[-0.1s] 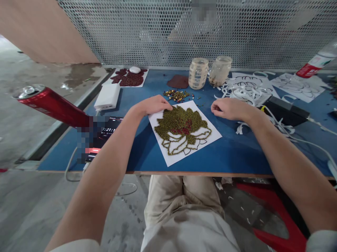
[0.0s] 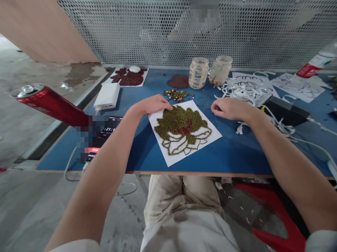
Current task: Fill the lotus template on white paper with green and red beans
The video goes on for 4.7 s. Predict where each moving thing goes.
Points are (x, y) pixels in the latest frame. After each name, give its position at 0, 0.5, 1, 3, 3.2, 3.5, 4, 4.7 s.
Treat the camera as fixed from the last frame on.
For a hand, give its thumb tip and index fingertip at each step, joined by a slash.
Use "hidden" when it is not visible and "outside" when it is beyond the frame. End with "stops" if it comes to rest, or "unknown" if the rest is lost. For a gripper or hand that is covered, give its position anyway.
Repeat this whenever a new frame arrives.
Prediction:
white paper with bean lotus design: (184, 130) (184, 130) (184, 130) (184, 130) (184, 130) (185, 132) (186, 138) (184, 138)
left hand: (172, 110)/(170, 114) (172, 104)/(169, 114) (172, 107)/(166, 112) (172, 108)/(172, 111) (173, 111)/(172, 115) (174, 117)/(173, 120) (178, 115)/(180, 115) (180, 116)/(182, 114)
right hand: (214, 112)/(216, 114) (215, 112)/(217, 112) (200, 147)/(198, 152) (204, 154)/(196, 150) (209, 152)/(201, 148) (218, 116)/(214, 118) (203, 103)/(202, 104) (204, 133)/(204, 137)

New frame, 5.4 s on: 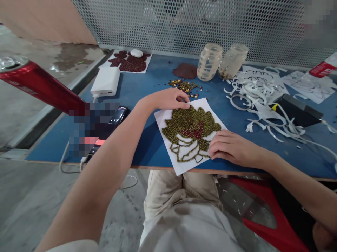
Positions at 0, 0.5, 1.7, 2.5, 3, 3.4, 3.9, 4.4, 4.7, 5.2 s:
left hand: (189, 109)/(189, 107) (189, 108)/(188, 107) (190, 112)/(192, 111) (173, 111)/(169, 111) (172, 105)/(166, 105) stops
right hand: (211, 154)/(211, 159) (207, 155)/(219, 149) (214, 98)/(212, 99) (208, 100)/(207, 102) (214, 104)/(213, 107) (222, 105)/(220, 109) (222, 111)/(220, 114) (200, 145)/(204, 149) (197, 151)/(201, 153) (197, 153)/(202, 150)

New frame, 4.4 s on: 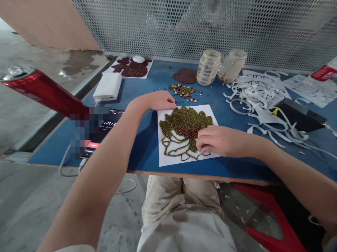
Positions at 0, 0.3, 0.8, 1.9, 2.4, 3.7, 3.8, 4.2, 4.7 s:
right hand: (198, 150)/(202, 154) (195, 157)/(199, 159) (195, 158)/(200, 156) (213, 102)/(211, 105) (211, 133)/(213, 135) (201, 151)/(208, 146) (199, 157)/(206, 150) (194, 164)/(203, 153) (196, 161)/(205, 152)

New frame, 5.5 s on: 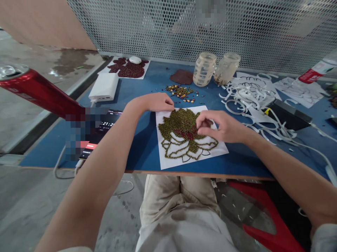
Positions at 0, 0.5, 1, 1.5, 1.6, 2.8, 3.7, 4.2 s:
right hand: (196, 131)/(199, 130) (198, 93)/(197, 94) (195, 91)/(194, 92) (202, 119)/(203, 120) (202, 135)/(204, 137) (206, 156)/(208, 156) (202, 103)/(202, 105) (203, 140)/(206, 142)

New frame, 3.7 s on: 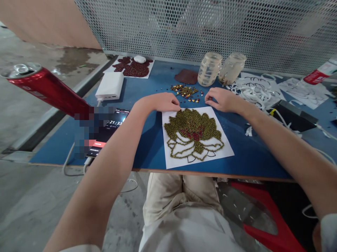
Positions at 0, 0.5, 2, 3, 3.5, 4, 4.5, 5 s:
right hand: (207, 103)/(206, 105) (209, 140)/(211, 141) (217, 139)/(219, 136) (210, 101)/(209, 103) (214, 139)/(211, 145) (209, 149)/(208, 152) (207, 149)/(212, 150) (210, 101)/(210, 102)

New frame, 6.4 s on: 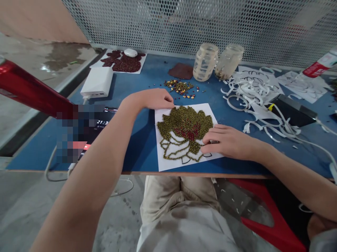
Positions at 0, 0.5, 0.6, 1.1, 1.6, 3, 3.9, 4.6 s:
right hand: (211, 143)/(203, 153) (204, 150)/(206, 149) (202, 151)/(206, 150) (202, 148)/(207, 144) (200, 152)/(204, 147) (204, 139)/(213, 139) (210, 96)/(210, 97) (203, 88)/(201, 90)

